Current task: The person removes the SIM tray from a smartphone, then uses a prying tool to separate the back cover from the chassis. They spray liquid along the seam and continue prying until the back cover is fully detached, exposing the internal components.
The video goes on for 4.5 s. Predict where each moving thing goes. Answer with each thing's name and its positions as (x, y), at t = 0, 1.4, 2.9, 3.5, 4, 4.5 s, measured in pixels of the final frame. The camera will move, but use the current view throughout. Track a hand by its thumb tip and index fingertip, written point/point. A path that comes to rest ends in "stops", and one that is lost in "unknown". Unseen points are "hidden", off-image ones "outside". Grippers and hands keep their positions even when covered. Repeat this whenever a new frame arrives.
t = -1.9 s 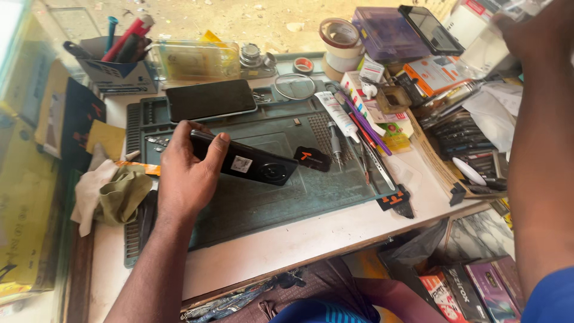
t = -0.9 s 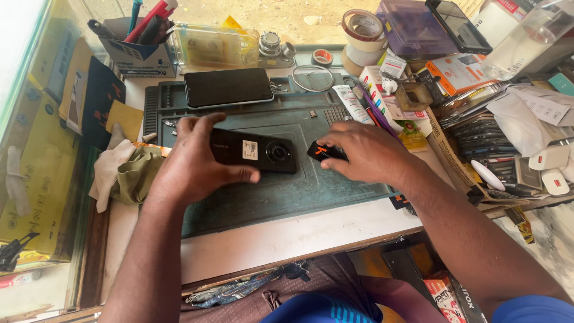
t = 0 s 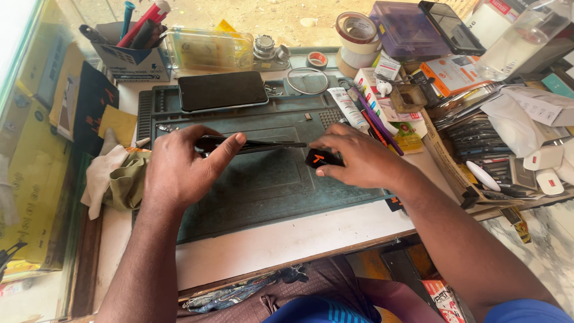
black smartphone with round camera module: (251, 145) (256, 150) (254, 152) (262, 154) (253, 148) (244, 142)
black pry card with orange logo: (322, 159) (299, 156) (297, 154) (306, 181) (299, 184) (290, 171)
clear spray bottle with white nozzle: (518, 43) (518, 43) (518, 43) (518, 43) (518, 43) (529, 40)
left hand: (243, 139)/(217, 142) (259, 146)/(228, 145) (261, 152)/(229, 148) (261, 172)/(234, 134) (255, 171)/(216, 106) (236, 131)/(191, 99)
right hand: (321, 175)/(315, 146) (305, 168)/(302, 154) (304, 165)/(302, 152) (312, 180)/(307, 136) (458, 55)/(483, 30) (492, 15)/outside

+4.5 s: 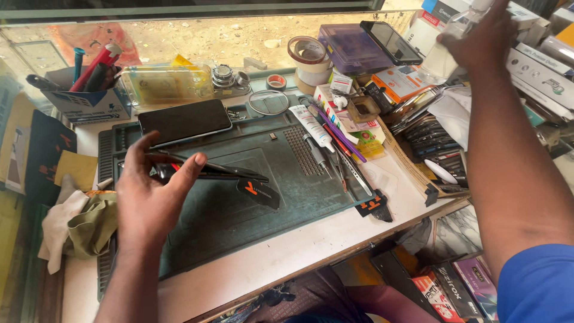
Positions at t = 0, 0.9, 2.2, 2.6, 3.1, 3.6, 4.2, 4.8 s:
black smartphone with round camera module: (211, 170) (209, 182) (204, 186) (192, 188) (189, 199) stops
black pry card with orange logo: (258, 193) (247, 217) (236, 240) (225, 244) (216, 257) stops
clear spray bottle with white nozzle: (451, 49) (328, 196) (273, 269) (268, 277) (261, 290) (264, 291) (263, 290) (267, 288)
left hand: (201, 160)/(152, 135) (192, 145)/(146, 120) (178, 144)/(156, 119) (160, 143)/(140, 112) (158, 149)/(134, 112) (166, 151)/(137, 112) (168, 152)/(139, 113) (168, 151)/(141, 115)
right hand: (419, 30)/outside (368, 189)/(344, 81) (273, 275)/(237, 198) (270, 282)/(239, 204) (268, 298)/(240, 215) (262, 295)/(237, 213) (262, 293)/(238, 210) (260, 292)/(239, 208)

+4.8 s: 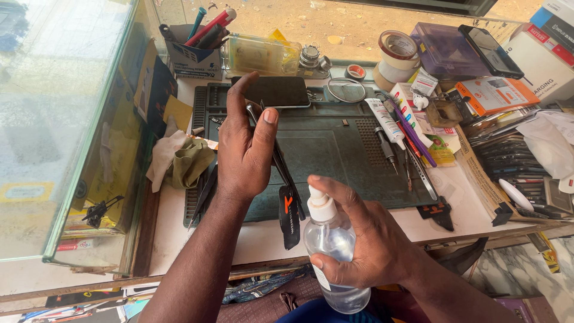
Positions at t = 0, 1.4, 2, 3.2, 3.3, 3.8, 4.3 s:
black smartphone with round camera module: (279, 160) (268, 152) (276, 157) (274, 136) (273, 136) (277, 135) (286, 136)
black pry card with orange logo: (289, 216) (284, 205) (296, 198) (323, 173) (324, 173) (315, 165) (321, 173)
clear spray bottle with white nozzle: (335, 254) (413, 81) (382, 119) stops
left hand: (274, 108)/(251, 74) (266, 106)/(244, 89) (266, 103)/(235, 79) (295, 117)/(241, 92) (295, 117)/(242, 91) (305, 123)/(247, 92) (317, 129)/(259, 93)
right hand: (321, 259)/(319, 177) (398, 85)/(459, 14) (375, 128)/(430, 70) (316, 179)/(328, 176) (316, 177)/(327, 173) (314, 173)/(329, 177) (322, 182)/(332, 180)

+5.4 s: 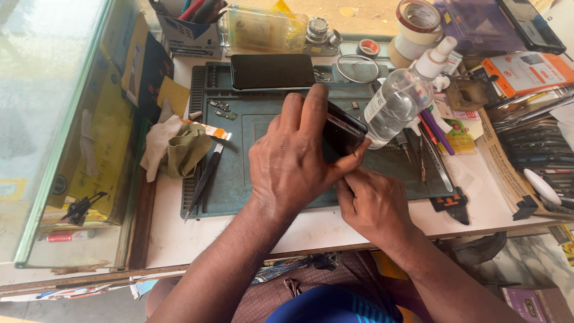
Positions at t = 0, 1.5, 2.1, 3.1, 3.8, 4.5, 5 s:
black smartphone with round camera module: (341, 135) (271, 127) (252, 122) (269, 138) (274, 135) (274, 127) (280, 128)
black pry card with orange logo: hidden hidden (295, 163) (309, 146) (313, 154) (332, 171) (337, 175)
left hand: (369, 149)/(319, 87) (276, 94)/(234, 80) (243, 80)/(227, 89) (277, 104)/(257, 80) (279, 106)/(256, 80) (297, 128)/(243, 85) (307, 134)/(245, 88)
right hand: (340, 181)/(343, 179) (312, 178)/(324, 184) (299, 167)/(312, 173) (285, 163)/(279, 143) (294, 160)/(304, 161) (323, 175)/(331, 175) (329, 179)/(339, 178)

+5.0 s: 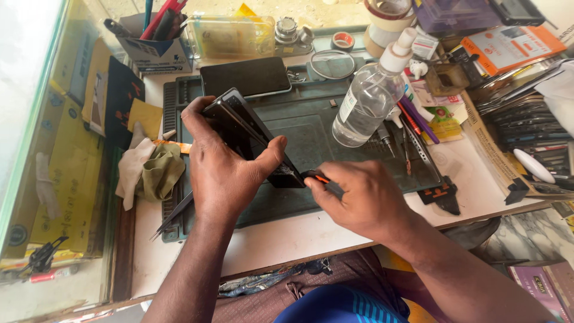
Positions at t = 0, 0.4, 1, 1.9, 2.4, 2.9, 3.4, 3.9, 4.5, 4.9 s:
black smartphone with round camera module: (252, 138) (251, 137) (245, 141) (246, 143) (246, 141) (244, 140) (240, 142) (236, 142) (265, 141) (288, 133)
black pry card with orange logo: (317, 179) (315, 179) (309, 179) (301, 179) (297, 177) (296, 184) (309, 198) (303, 195) (330, 182) (360, 126)
left hand: (280, 141)/(210, 102) (281, 141)/(211, 103) (258, 127)/(204, 117) (252, 123)/(214, 121) (247, 121)/(212, 116) (247, 125)/(222, 113) (237, 135)/(223, 87) (232, 135)/(216, 90) (246, 116)/(240, 120) (318, 168)/(254, 86)
right hand: (309, 184)/(320, 181) (309, 184)/(327, 188) (294, 182)/(310, 183) (292, 177)/(308, 178) (290, 178)/(301, 175) (293, 186)/(306, 187) (303, 199)/(306, 184) (308, 194)/(303, 180) (310, 178)/(318, 167) (339, 145)/(354, 146)

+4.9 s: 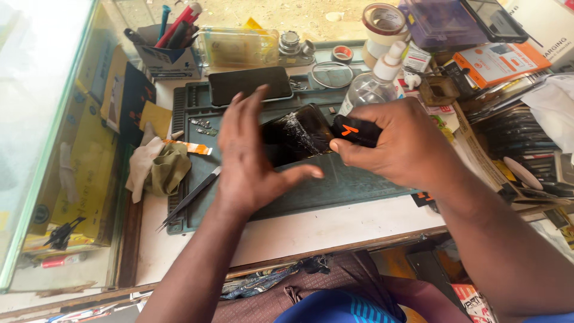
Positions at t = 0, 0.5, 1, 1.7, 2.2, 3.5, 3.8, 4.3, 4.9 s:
black smartphone with round camera module: (289, 136) (299, 151) (308, 170) (301, 170) (298, 168) (256, 149) (255, 151) (263, 159) (274, 169)
black pry card with orange logo: (356, 131) (361, 154) (370, 190) (354, 200) (349, 199) (230, 139) (214, 149) (203, 163) (206, 162)
left hand: (316, 170)/(258, 91) (311, 181)/(309, 109) (321, 179)/(334, 147) (316, 184)/(328, 157) (311, 187)/(323, 156) (276, 155)/(266, 96) (272, 161)/(272, 106) (283, 167)/(273, 127) (288, 188)/(275, 132)
right hand: (336, 148)/(351, 150) (349, 166)/(368, 168) (355, 200)/(363, 199) (342, 208)/(350, 212) (335, 207)/(344, 209) (280, 171)/(278, 124) (265, 193)/(264, 150) (279, 163)/(282, 158) (280, 155)/(279, 152)

